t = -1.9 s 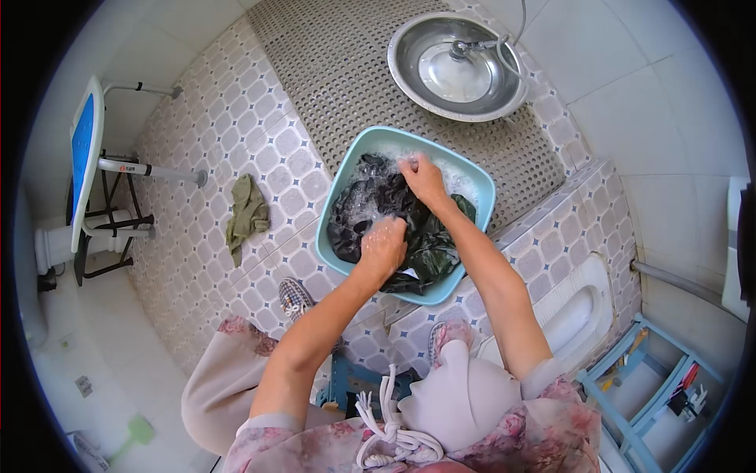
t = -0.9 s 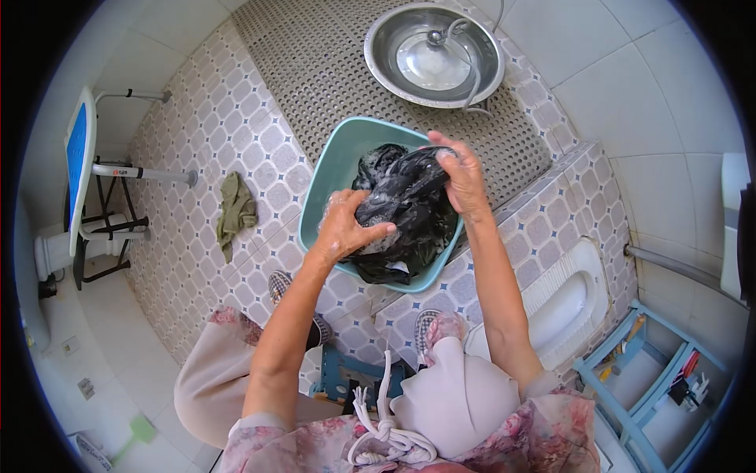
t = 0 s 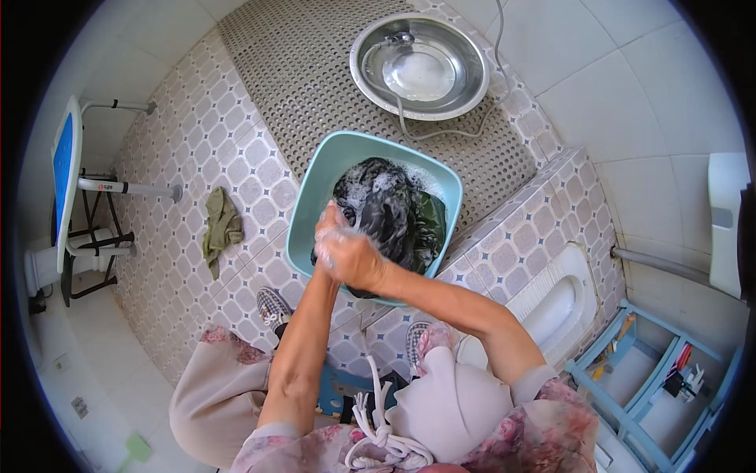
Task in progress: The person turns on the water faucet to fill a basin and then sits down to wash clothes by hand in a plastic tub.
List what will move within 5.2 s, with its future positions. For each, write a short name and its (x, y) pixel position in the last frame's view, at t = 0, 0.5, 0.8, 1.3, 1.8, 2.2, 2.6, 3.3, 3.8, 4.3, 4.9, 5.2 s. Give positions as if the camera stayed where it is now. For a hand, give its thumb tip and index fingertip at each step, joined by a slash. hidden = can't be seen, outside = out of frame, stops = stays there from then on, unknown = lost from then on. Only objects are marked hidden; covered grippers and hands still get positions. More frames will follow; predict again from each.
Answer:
wet black and dark green garment: (385, 222) (383, 236) (378, 232) (383, 223) (384, 225) (368, 232) (379, 220) (358, 223) (379, 237) (390, 234) (373, 236) (386, 233)
left hand: (338, 207)/(345, 212) (368, 212)/(351, 199) (345, 208)/(342, 197) (323, 199)/(336, 195) (334, 216)/(348, 217) (319, 199)/(324, 194) (370, 237)/(344, 201) (294, 216)/(300, 203) (319, 218)/(333, 211) (346, 228)/(357, 224) (321, 228)/(331, 227) (361, 262)/(345, 218)
right hand: (325, 242)/(329, 237) (357, 180)/(357, 166) (369, 240)/(370, 192) (350, 238)/(340, 234) (322, 237)/(333, 244) (375, 171)/(380, 181) (426, 165)/(419, 167) (377, 257)/(386, 209) (390, 201)/(383, 192) (345, 200)/(348, 210) (380, 148)/(380, 162) (393, 156)/(394, 161)

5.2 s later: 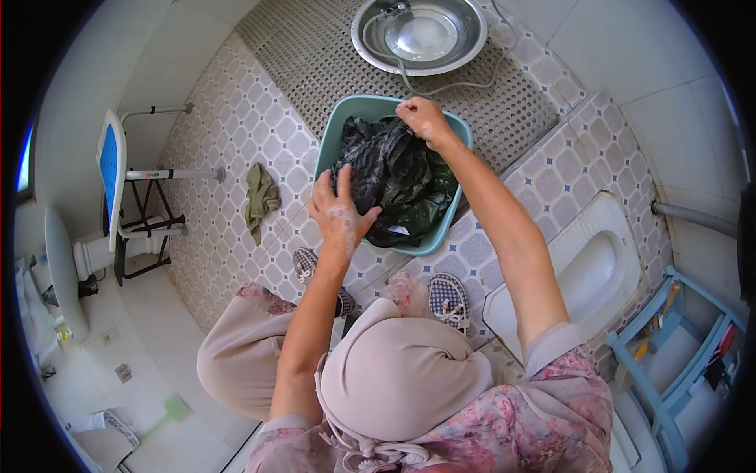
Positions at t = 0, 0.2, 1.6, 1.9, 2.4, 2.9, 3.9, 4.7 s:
wet black and dark green garment: (393, 180) (394, 178) (393, 168) (386, 187) (394, 168) (395, 170) (371, 184) (398, 170)
left hand: (370, 208)/(344, 164) (360, 193)/(353, 165) (346, 167)/(352, 178) (340, 169)/(340, 184) (342, 171)/(351, 176) (344, 173)/(351, 179) (318, 152)/(325, 149) (341, 179)/(346, 175)
right hand: (395, 110)/(399, 115) (387, 118)/(392, 97) (346, 203)/(353, 201) (373, 148)/(379, 147) (331, 203)/(343, 200) (348, 168)/(356, 170) (358, 192)/(354, 160) (344, 172)/(349, 171)

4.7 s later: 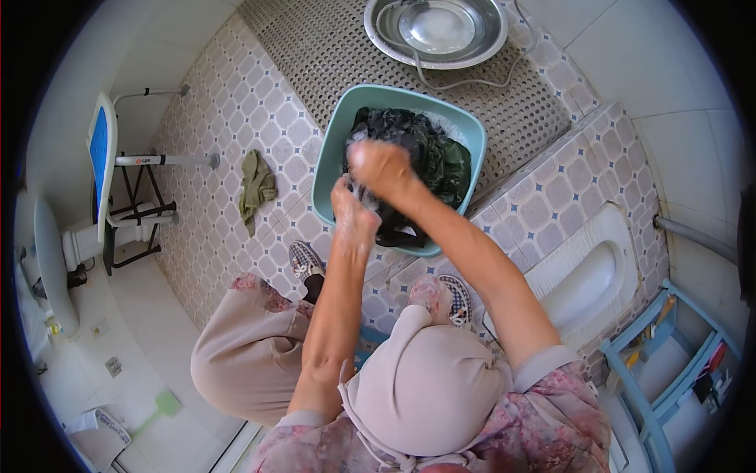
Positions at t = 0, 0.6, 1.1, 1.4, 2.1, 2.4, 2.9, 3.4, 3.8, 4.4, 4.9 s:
wet black and dark green garment: (409, 168) (396, 182) (389, 182) (402, 160) (399, 189) (409, 169) (394, 178) (395, 178) (402, 158) (402, 162) (401, 176)
left hand: (346, 173)/(352, 170) (328, 154)/(348, 147) (326, 165)/(323, 165) (330, 170)/(336, 165) (364, 129)/(359, 121) (357, 175)/(353, 166) (347, 172)/(354, 154) (353, 187)/(359, 186) (327, 170)/(331, 175) (347, 171)/(360, 172) (357, 160)/(367, 165)
right hand: (351, 166)/(356, 165) (377, 155)/(385, 160) (405, 155)/(402, 151) (343, 200)/(350, 197) (367, 153)/(377, 135) (444, 93)/(447, 92) (423, 179)/(421, 160) (425, 146)/(439, 145) (342, 219)/(342, 208) (340, 177)/(351, 181) (364, 148)/(372, 149)

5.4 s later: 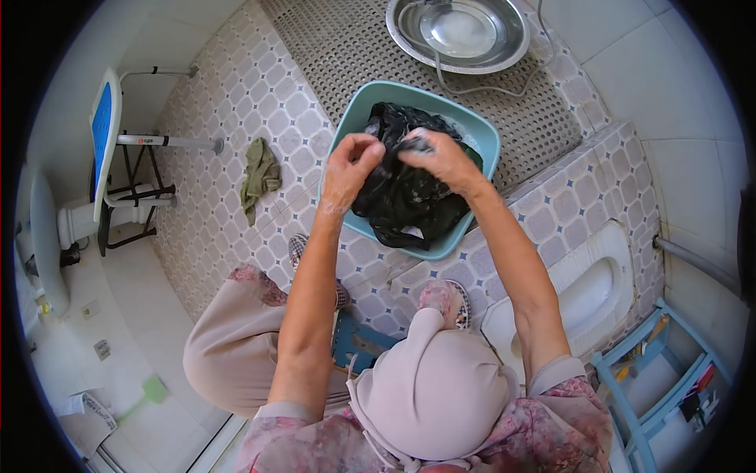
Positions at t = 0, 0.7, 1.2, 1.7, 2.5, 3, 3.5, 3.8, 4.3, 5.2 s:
wet black and dark green garment: (409, 182) (413, 165) (414, 164) (416, 186) (417, 170) (410, 170) (408, 164) (409, 170) (418, 164) (406, 174)
left hand: (377, 148)/(374, 144) (340, 162)/(354, 160) (363, 182)/(373, 179) (368, 133)/(374, 148) (387, 173)/(379, 177) (357, 175)/(361, 172) (308, 165)/(315, 170) (357, 156)/(345, 162) (366, 156)/(380, 154) (332, 131)/(339, 146)
right hand: (401, 157)/(400, 149) (385, 179)/(382, 168) (346, 196)/(357, 199) (389, 171)/(383, 146) (450, 117)/(443, 117) (428, 152)/(426, 147) (483, 136)/(483, 130) (446, 136)/(449, 125) (368, 148)/(376, 152) (410, 169)/(410, 145)

